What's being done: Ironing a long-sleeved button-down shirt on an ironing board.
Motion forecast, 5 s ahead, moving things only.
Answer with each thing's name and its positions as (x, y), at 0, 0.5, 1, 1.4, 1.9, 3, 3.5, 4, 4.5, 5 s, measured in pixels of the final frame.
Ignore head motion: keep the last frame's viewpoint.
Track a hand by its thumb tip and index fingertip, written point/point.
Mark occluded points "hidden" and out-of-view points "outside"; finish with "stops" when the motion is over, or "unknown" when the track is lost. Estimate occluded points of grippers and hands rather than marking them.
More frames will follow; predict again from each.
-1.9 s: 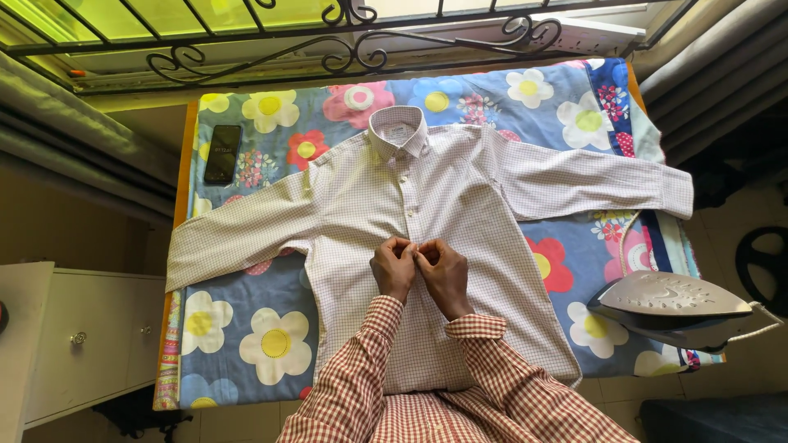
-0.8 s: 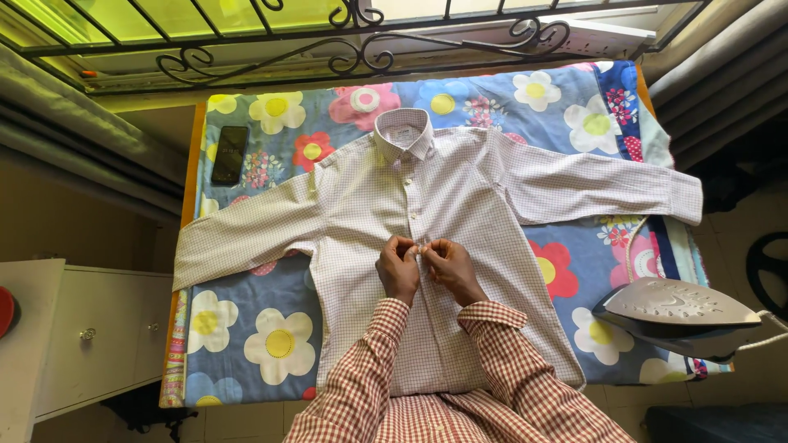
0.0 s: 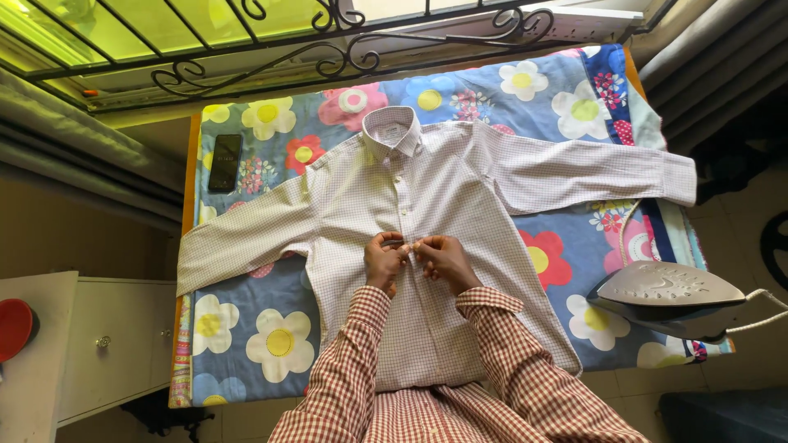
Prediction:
white checked long-sleeved shirt: (406, 225) (409, 225) (411, 239) (416, 250) (404, 255) stops
left hand: (407, 246)/(399, 236) (394, 253)/(388, 245) (330, 354)/(321, 360) (313, 374)/(305, 372) (374, 338)/(370, 328) (414, 297)/(414, 300) stops
right hand: (418, 243)/(418, 248) (433, 250)/(433, 243) (565, 344)/(577, 346) (597, 344)/(607, 345) (449, 314)/(467, 310) (421, 303)/(422, 302) (423, 300)/(423, 299) (421, 295)/(425, 294) (422, 295)/(424, 293) (420, 302)/(425, 300)

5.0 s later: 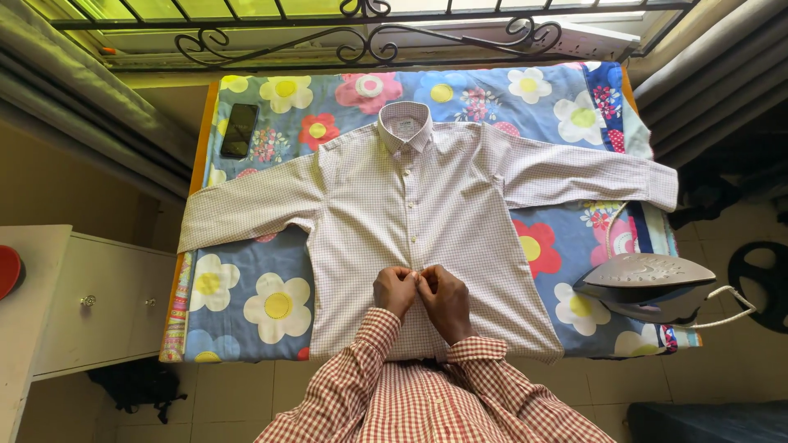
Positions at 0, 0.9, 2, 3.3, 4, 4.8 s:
left hand: (414, 270)/(413, 275) (403, 301)/(402, 300) (413, 308)/(413, 313) (416, 302)/(415, 314) (416, 302)/(414, 312) (416, 309)/(411, 310)
right hand: (419, 277)/(423, 276) (417, 310)/(434, 301) (423, 316)/(422, 312) (419, 310)/(424, 312) stops

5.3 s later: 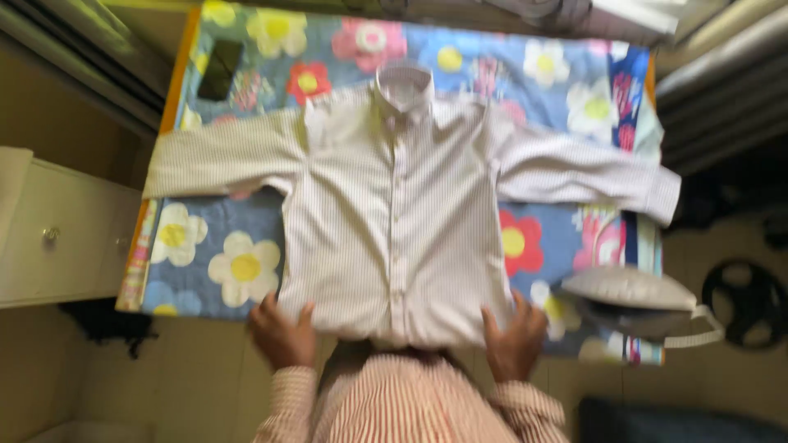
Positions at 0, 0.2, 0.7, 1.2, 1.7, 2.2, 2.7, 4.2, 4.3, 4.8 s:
white checked long-sleeved shirt: (398, 217) (397, 215) (400, 219) (389, 220) (408, 215) (412, 202) (390, 191) (391, 206) stops
left hand: (310, 305)/(271, 294) (293, 303)/(280, 305) (292, 317)/(279, 318) (348, 342)/(342, 341) (323, 220)/(303, 211) (301, 186)/(309, 177) (294, 186)/(263, 177) (400, 265)/(398, 267) stops
right hand: (484, 309)/(513, 293) (519, 310)/(527, 312) (510, 329)/(531, 321) (384, 343)/(409, 333) (494, 238)/(530, 226) (510, 184)/(512, 186) (461, 225)/(477, 219) (408, 273)/(410, 270) stops

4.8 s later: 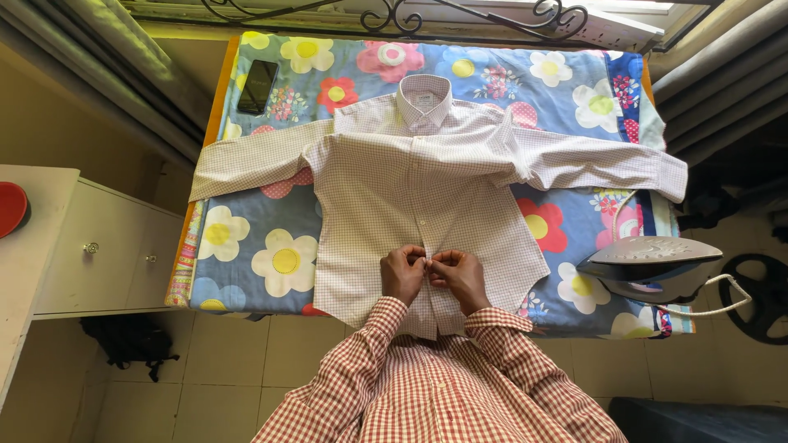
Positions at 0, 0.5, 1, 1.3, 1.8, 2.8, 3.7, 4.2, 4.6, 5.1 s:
white checked long-sleeved shirt: (415, 199) (416, 198) (416, 200) (417, 202) (411, 200) (411, 197) (409, 200) (427, 238) (436, 257) (429, 227)
left hand: (422, 258)/(421, 254) (425, 254)/(421, 255) (425, 254)/(419, 254) (425, 255)/(421, 262) (420, 253)/(419, 260) (414, 302)/(415, 292) (320, 288)/(295, 277) (306, 352)/(310, 349) (311, 384)/(311, 386) (329, 217)/(320, 207)
right hand: (430, 261)/(433, 259) (428, 261)/(435, 261) (429, 261)/(433, 262) (428, 261)/(433, 261) (434, 258)/(431, 258) (438, 299)/(444, 296) (531, 262)/(553, 252) (565, 356)/(562, 351) (542, 399)/(538, 402) (514, 241)/(525, 238)

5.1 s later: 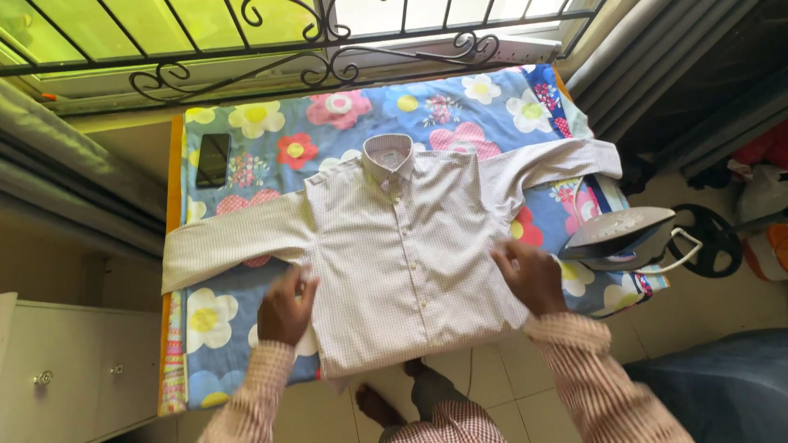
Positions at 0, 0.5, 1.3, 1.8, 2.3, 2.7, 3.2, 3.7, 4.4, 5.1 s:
white checked long-sleeved shirt: (414, 262) (408, 253) (405, 239) (409, 235) (403, 232) (401, 254) (402, 226) (405, 241) (411, 251) (411, 251)
left hand: (317, 281)/(305, 274) (319, 184)/(304, 171) (419, 146)/(402, 132) (418, 155)/(417, 133) (416, 156)/(417, 133) (402, 157)/(413, 136) (352, 139)/(351, 116) (329, 153)/(320, 154) (381, 141)/(362, 118) (326, 187)/(307, 162)
right hand: (494, 254)/(502, 248) (431, 151)/(439, 150) (462, 168)/(444, 161) (517, 158)/(512, 149) (574, 156)/(567, 138) (627, 191)/(632, 190) (488, 142)/(485, 132) (412, 135)/(419, 136) (389, 135)/(399, 111) (415, 169)/(419, 143)

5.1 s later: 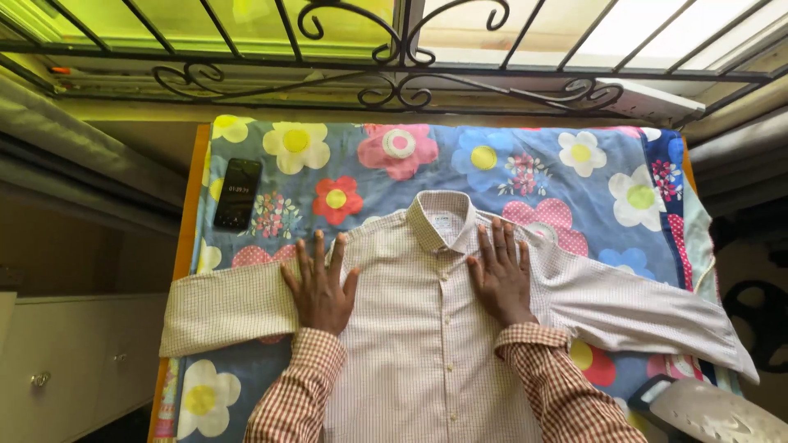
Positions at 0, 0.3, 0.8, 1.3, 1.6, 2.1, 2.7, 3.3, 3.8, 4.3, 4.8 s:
blue steam iron: (708, 412) (708, 412) (708, 412) (708, 412) (708, 412) (708, 412) (708, 412) (730, 427) (550, 344) (503, 258) (507, 272)
left hand: (359, 268)/(342, 234) (387, 266)/(383, 235) (315, 292)/(300, 262) (334, 409)/(314, 411) (334, 432)/outside (445, 420)/(425, 384) (495, 433)/(491, 390) (492, 442)/(491, 397) (496, 436)/(492, 390) (497, 441)/(496, 393) (489, 187)/(461, 196)
right hand: (472, 255)/(485, 223) (420, 244)/(427, 212) (438, 316)/(447, 282) outside/(604, 439) (571, 434)/(585, 440) (522, 378)/(536, 346) (507, 304)/(525, 266) outside/(746, 441) (540, 309)/(564, 304) (498, 227)/(520, 219) (502, 249)/(523, 234)

